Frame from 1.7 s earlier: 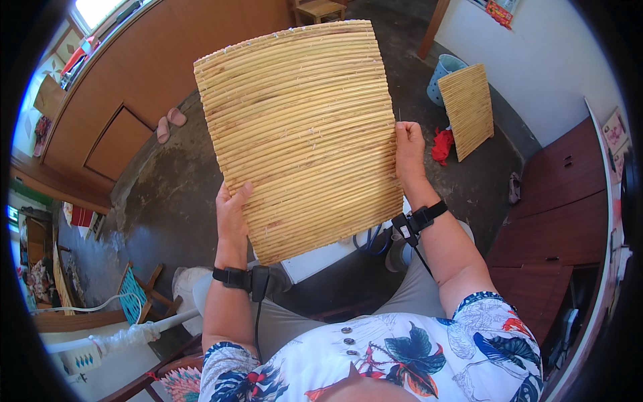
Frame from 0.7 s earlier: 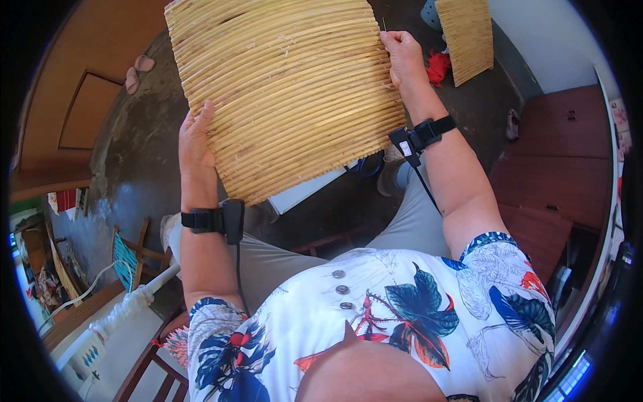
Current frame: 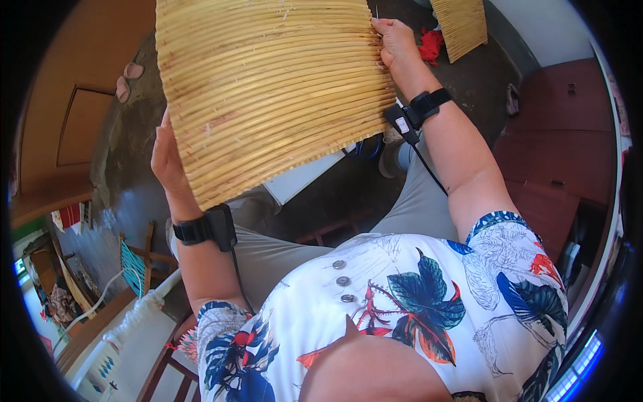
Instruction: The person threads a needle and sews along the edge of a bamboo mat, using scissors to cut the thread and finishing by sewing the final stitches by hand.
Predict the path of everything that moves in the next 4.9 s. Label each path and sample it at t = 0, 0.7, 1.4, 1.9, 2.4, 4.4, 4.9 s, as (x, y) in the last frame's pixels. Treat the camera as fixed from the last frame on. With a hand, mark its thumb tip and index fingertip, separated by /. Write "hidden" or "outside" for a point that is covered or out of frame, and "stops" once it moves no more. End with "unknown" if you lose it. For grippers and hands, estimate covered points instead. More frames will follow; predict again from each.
bamboo mat: (276, 75) (263, 35) (221, 50) (220, 55) (225, 55) (236, 56) (243, 53)
sewing needle with white thread: (377, 13) (387, 1) (381, 20) (262, 108) (260, 108) (260, 120) (261, 120)
left hand: (167, 126)/(186, 92) (242, 99)/(227, 86) (199, 97)/(183, 88) (198, 95)/(173, 85) (207, 95)/(180, 81) (199, 94)/(190, 84) (186, 99)/(189, 85)
right hand: (373, 16)/(373, 19) (379, 5)/(381, 9) (376, 1)/(377, 4) (268, 105)/(269, 111) (263, 110)/(264, 115) (264, 118)/(266, 123) (267, 122)/(268, 128)

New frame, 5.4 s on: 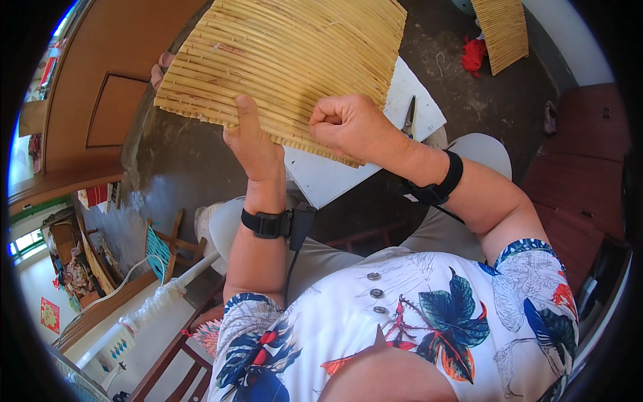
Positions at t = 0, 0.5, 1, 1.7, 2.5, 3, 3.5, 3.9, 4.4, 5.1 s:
bamboo mat: (289, 57) (289, 60) (292, 62) (297, 57) (291, 67) (295, 67) (296, 67) (282, 86) (294, 90) (324, 59)
sewing needle with white thread: (308, 128) (309, 127) (308, 128) (305, 131) (308, 132) (308, 134) (307, 129) (291, 105) (282, 55) outside
left hand: (243, 94)/(238, 79) (240, 94)/(240, 81) (227, 98)/(239, 83) (225, 104)/(235, 83) (234, 98)/(239, 80) (244, 97)/(245, 83) (259, 87)/(265, 87) (229, 72)/(249, 68) (224, 58)/(251, 64) outside
right hand: (316, 128)/(317, 133) (315, 130)/(317, 136) (314, 128)/(316, 135) (310, 134)/(315, 139) (312, 134)/(315, 139) (313, 136)/(314, 141) (316, 137)/(316, 139) (306, 106)/(299, 98) (290, 47)/(286, 51) outside

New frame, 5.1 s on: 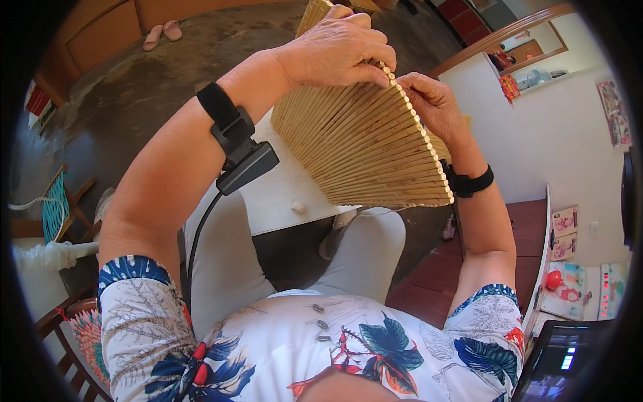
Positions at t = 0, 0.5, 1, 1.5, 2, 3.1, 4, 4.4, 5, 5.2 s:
bamboo mat: (347, 126) (360, 137) (365, 142) (364, 142) (365, 142) (363, 143) (362, 144) (361, 143) (342, 114) (327, 102)
sewing needle with white thread: (396, 81) (410, 95) (408, 92) (406, 90) hidden hidden hidden hidden hidden hidden
left hand: (385, 86)/(383, 69) (398, 95)/(395, 87) (402, 98)/(394, 91) (402, 97)/(393, 93) (399, 96)/(388, 94) (396, 94)/(389, 93) (397, 97)/(389, 94) (394, 99)/(387, 94) (392, 61)/(375, 49) (380, 49)/(358, 36)
right hand: (399, 93)/(393, 91) (416, 107)/(408, 99) (414, 103)/(406, 100) (411, 103)/(400, 99) (406, 105)/(397, 97) (406, 104)/(400, 97) (403, 105)/(413, 96) (404, 107)/(407, 92) (435, 135)/(439, 102) (427, 116)/(428, 93)

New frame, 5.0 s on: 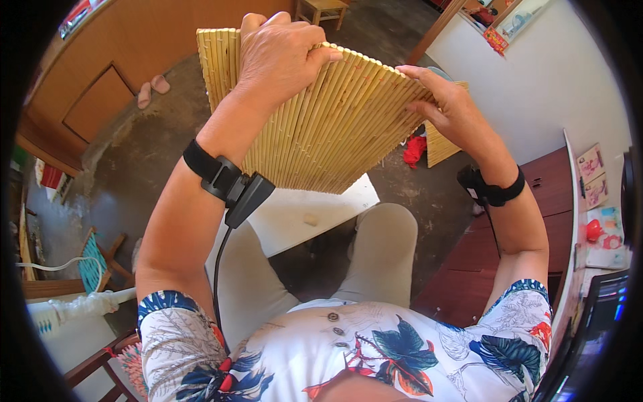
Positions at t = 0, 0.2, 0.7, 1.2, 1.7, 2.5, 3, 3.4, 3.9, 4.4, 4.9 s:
bamboo mat: (311, 116) (294, 110) (299, 125) (292, 231) (311, 259) (307, 265) (312, 269) (299, 264) (299, 247) (306, 256) (311, 256)
sewing needle with white thread: hidden hidden hidden hidden (281, 225) (284, 236) (290, 171) (360, 111) (330, 125) (373, 154) (356, 159)
left hand: (337, 50)/(319, 45) (322, 43)/(300, 39) (321, 61)/(302, 51) (260, 228)/(253, 161) (266, 292)/(247, 189) (280, 313)/(243, 222) (292, 317)/(253, 226) (265, 301)/(234, 229) (233, 273)/(218, 224) (232, 280)/(220, 233) (237, 286)/(219, 232)
right hand: (413, 106)/(404, 71) (399, 90)/(391, 67) (405, 114)/(396, 102) (304, 196)/(289, 179) (305, 236)/(301, 229) (302, 221)/(318, 212) (307, 193)/(293, 209) (385, 88)/(368, 101) (328, 126)/(330, 132) (373, 154)/(373, 156) (350, 172)/(354, 164)

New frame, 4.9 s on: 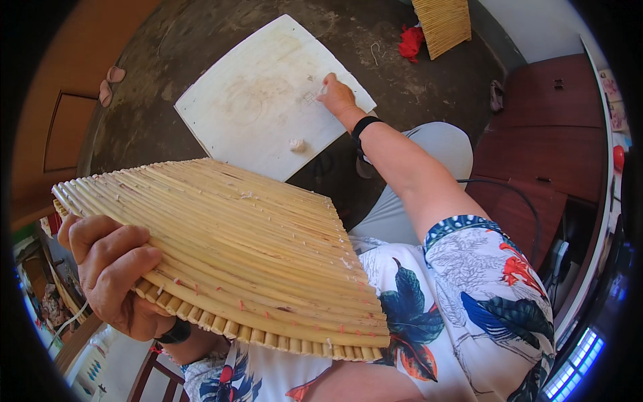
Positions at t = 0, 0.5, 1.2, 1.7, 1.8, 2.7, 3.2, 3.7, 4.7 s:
bamboo mat: (236, 241) (242, 243) (221, 252) (229, 250) (228, 243) (232, 260) (249, 263) (237, 259) (244, 251)
sewing needle with white thread: (323, 86) (315, 80) (268, 82) (299, 68) (298, 64) (282, 125) (263, 223) (237, 236) (264, 221)
left hand: (166, 298)/(148, 249) (165, 298)/(146, 245) (177, 304)/(156, 241) (177, 303)/(153, 243) (180, 303)/(154, 245) (191, 287)/(158, 243) (215, 300)/(182, 263) (203, 308)/(169, 260) (216, 306)/(180, 273)
right hand: (320, 101)/(322, 92) (303, 94)/(309, 93) (264, 81)/(271, 85) (302, 77)/(296, 71) (300, 73)/(294, 62) (285, 45)/(294, 41) (264, 209)/(283, 198) (245, 230)/(244, 221) (278, 202)/(273, 197)

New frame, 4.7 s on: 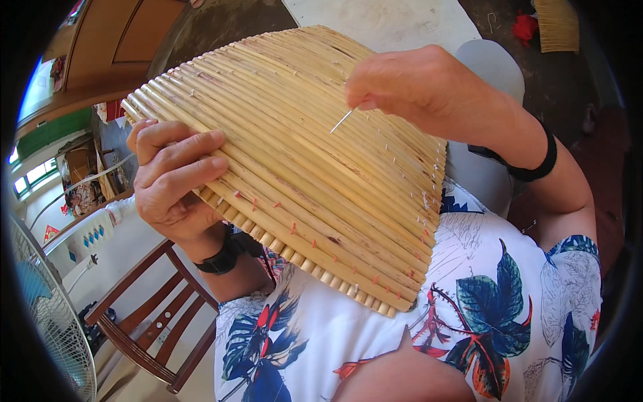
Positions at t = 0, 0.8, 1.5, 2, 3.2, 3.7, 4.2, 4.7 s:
bamboo mat: (306, 151) (284, 149) (324, 138) (306, 154) (295, 153) (289, 150) stops
sewing needle with white thread: (342, 121) (320, 94) (388, 69) (314, 156) (338, 173) (344, 232) (336, 241) (337, 222)
left hand: (247, 208)/(219, 158) (241, 165)/(222, 114) (298, 151)/(275, 94) (273, 199)/(248, 146) (265, 213)/(214, 153) (257, 209)/(177, 151) (248, 199)/(119, 180) (263, 214)/(209, 133)
right hand: (365, 101)/(360, 92) (357, 79)/(354, 74) (416, 53)/(414, 45) (358, 129)/(336, 123) (338, 154)/(340, 147) (348, 208)/(358, 197) (340, 214)/(344, 208) (340, 194)/(343, 188)

